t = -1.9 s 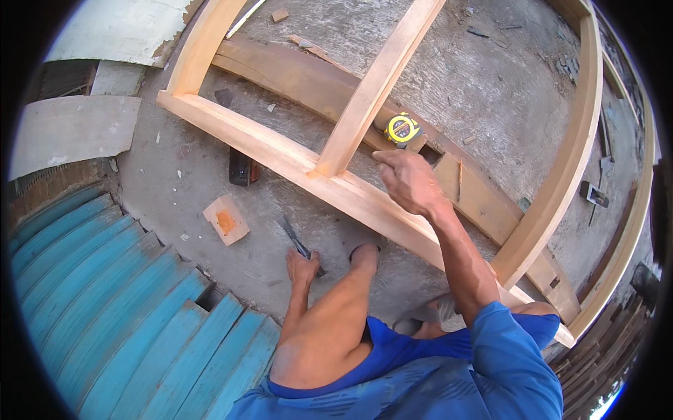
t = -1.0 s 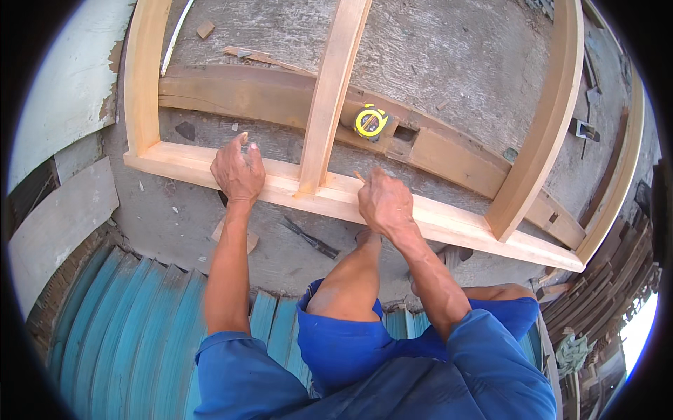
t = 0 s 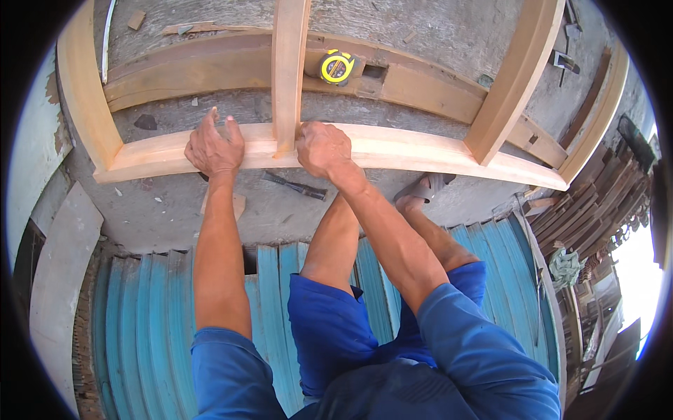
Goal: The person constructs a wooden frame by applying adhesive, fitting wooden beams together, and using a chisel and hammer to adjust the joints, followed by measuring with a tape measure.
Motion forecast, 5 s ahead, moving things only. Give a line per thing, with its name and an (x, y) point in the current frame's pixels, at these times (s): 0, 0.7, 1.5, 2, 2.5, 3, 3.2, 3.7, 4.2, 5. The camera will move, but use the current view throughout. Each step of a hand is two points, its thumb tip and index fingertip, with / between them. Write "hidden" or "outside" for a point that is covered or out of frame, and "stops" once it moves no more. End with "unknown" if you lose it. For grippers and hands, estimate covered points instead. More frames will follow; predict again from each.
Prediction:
thin wooden applicator stick: hidden (307, 121) (481, 145) (468, 142) (471, 148) (237, 122) hidden hidden hidden hidden
left hand: (229, 120)/(214, 110) (229, 122)/(212, 112) (222, 124)/(205, 113) (222, 123)/(206, 112) (230, 118)/(211, 107) (199, 119)/(184, 111) stops
right hand: (307, 139)/(308, 142) (314, 126)/(314, 128) (487, 157)/(484, 150) (475, 152)/(474, 153) (480, 157)/(479, 157) (282, 110)/(281, 104) (281, 114)/(284, 110) (281, 112)/(288, 108) (277, 107)/(284, 102) (269, 103)/(274, 98)

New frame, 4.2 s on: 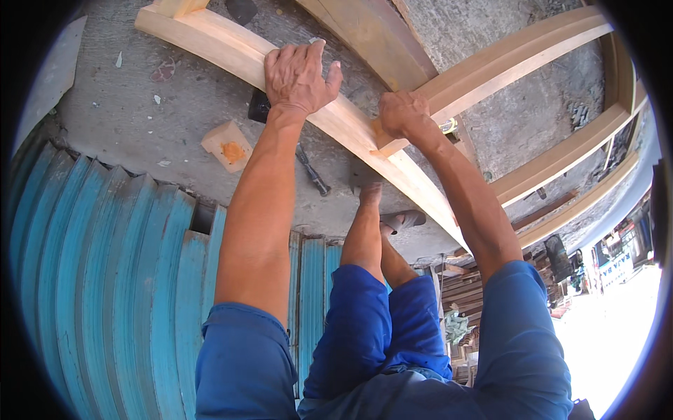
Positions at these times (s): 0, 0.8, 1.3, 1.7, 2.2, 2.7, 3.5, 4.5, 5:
small wooden block with orange putty: (227, 146) (227, 146) (227, 146) (227, 146) (227, 146) (227, 146) (227, 146) (234, 148) (270, 196)
thin wooden applicator stick: hidden hidden hidden hidden hidden (429, 222) (409, 274) (427, 276) (380, 264)
left hand: (334, 64)/(320, 42) (333, 62)/(319, 40) (331, 64)/(316, 43) (329, 61)/(315, 39) (329, 63)/(318, 40) (329, 58)/(320, 35) (357, 220)/(345, 192) (257, 154)/(224, 165) (284, 192)/(251, 186)
right hand: (389, 113)/(389, 110) (394, 108)/(393, 105) (395, 116)/(393, 116) (386, 104)/(385, 101) (380, 132)/(377, 128) (432, 233)/(429, 237) (411, 280)/(411, 279) (429, 287)/(431, 285) (394, 273)/(392, 269)

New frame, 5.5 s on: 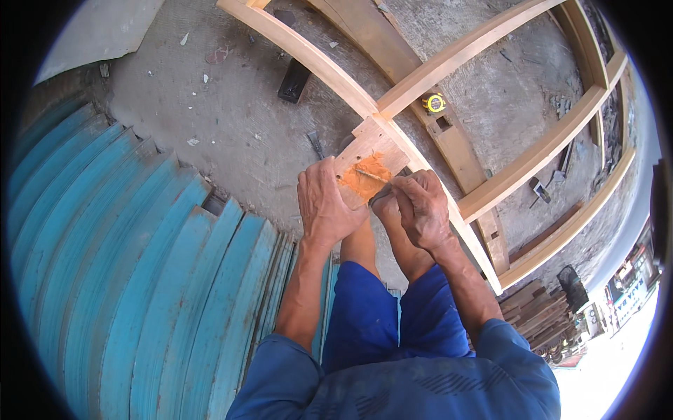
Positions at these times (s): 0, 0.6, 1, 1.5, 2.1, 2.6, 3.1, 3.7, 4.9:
small wooden block with orange putty: (368, 166) (390, 158) (281, 155) (251, 129) (217, 103) stops
thin wooden applicator stick: (374, 176) (387, 184) (406, 203) (411, 197) (436, 186) (426, 223) (554, 276) (606, 227) (636, 128)
left hand: (358, 200)/(333, 157) (370, 190)/(348, 146) (297, 174)/(265, 172) (263, 145)/(235, 151) (219, 118)/(200, 137) (334, 231)/(336, 231) (283, 198)/(279, 197) (497, 138)/(466, 120) (560, 15)/outside
right hand: (398, 195)/(395, 183) (406, 195)/(403, 190) (418, 211)/(416, 213) (423, 206)/(422, 209) (442, 193)/(440, 198) (432, 234)/(429, 237) (546, 279)/(544, 280) (604, 225)/(602, 225) (639, 138)/(636, 136)

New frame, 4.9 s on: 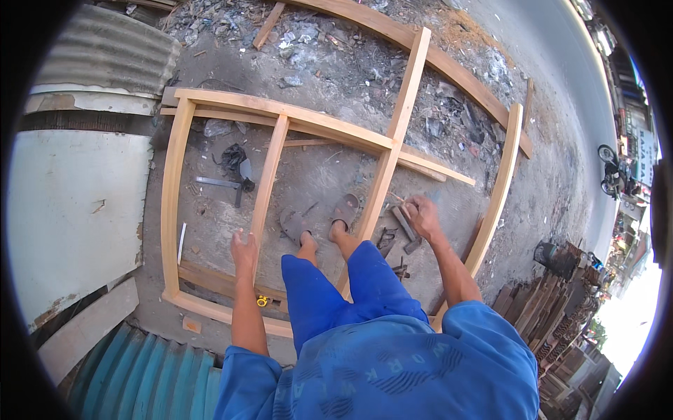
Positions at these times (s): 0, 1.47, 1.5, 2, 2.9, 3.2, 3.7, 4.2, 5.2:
thin wooden applicator stick: (400, 198) (383, 147) (382, 148) (386, 148) hidden hidden hidden hidden hidden
left hand: (248, 234)/(237, 229) (266, 171)/(252, 159) stops
right hand: (407, 207)/(406, 204) (390, 145)/(391, 145) (389, 145)/(390, 145) (390, 148)/(392, 147) (394, 144)/(393, 142) (397, 146)/(395, 144) (392, 146)/(395, 146) stops

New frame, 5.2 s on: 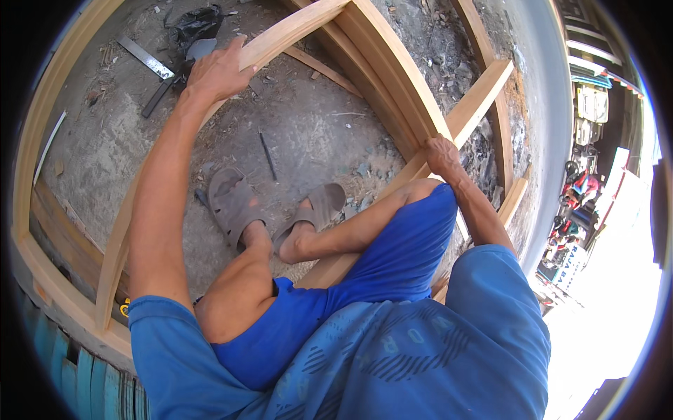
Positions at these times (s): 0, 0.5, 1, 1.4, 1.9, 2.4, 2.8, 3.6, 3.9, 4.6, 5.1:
thin wooden applicator stick: hidden hidden hidden hidden hidden hidden hidden hidden hidden (469, 120) (450, 116)
left hand: (250, 67)/(239, 38) (246, 67)/(237, 37) (247, 68)/(238, 38) (247, 68)/(239, 37) (246, 68)/(238, 37) (246, 67)/(238, 37) (246, 68)/(237, 38) (245, 69)/(237, 38) (245, 68)/(238, 37) (238, 69)/(238, 30) (393, 170)/(392, 160)
right hand: (433, 152)/(430, 150) (442, 149)/(446, 150) (444, 149)/(441, 146) (442, 153)/(435, 148) (445, 149)/(443, 148) (444, 152)/(441, 152) (439, 148)/(438, 146) (444, 148)/(444, 151) (458, 148)/(455, 149) (468, 127)/(468, 133) (452, 125)/(452, 128)

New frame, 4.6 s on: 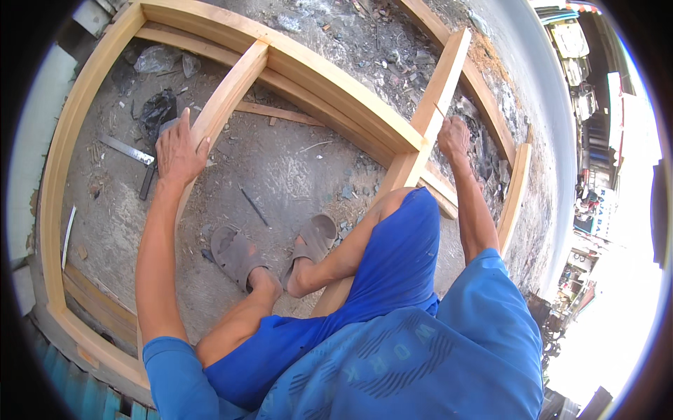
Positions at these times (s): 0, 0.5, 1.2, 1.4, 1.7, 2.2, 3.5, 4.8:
thin wooden applicator stick: (440, 111) (423, 113) (423, 114) (423, 114) (423, 113) (420, 111) (420, 111) (423, 116)
left hand: (203, 142)/(189, 109) (377, 187)/(375, 176) (401, 172)/(404, 163) (400, 173)/(409, 159) (390, 168)/(402, 159) (388, 171)/(383, 169) (384, 163)/(394, 140) (269, 68)/(269, 66)
right hand: (441, 120)/(444, 125) (427, 122)/(429, 124) (426, 121)/(429, 123) (426, 121)/(428, 123) (425, 121)/(428, 123) (424, 119)/(426, 121) (423, 120)/(427, 121) (427, 123)/(430, 123)

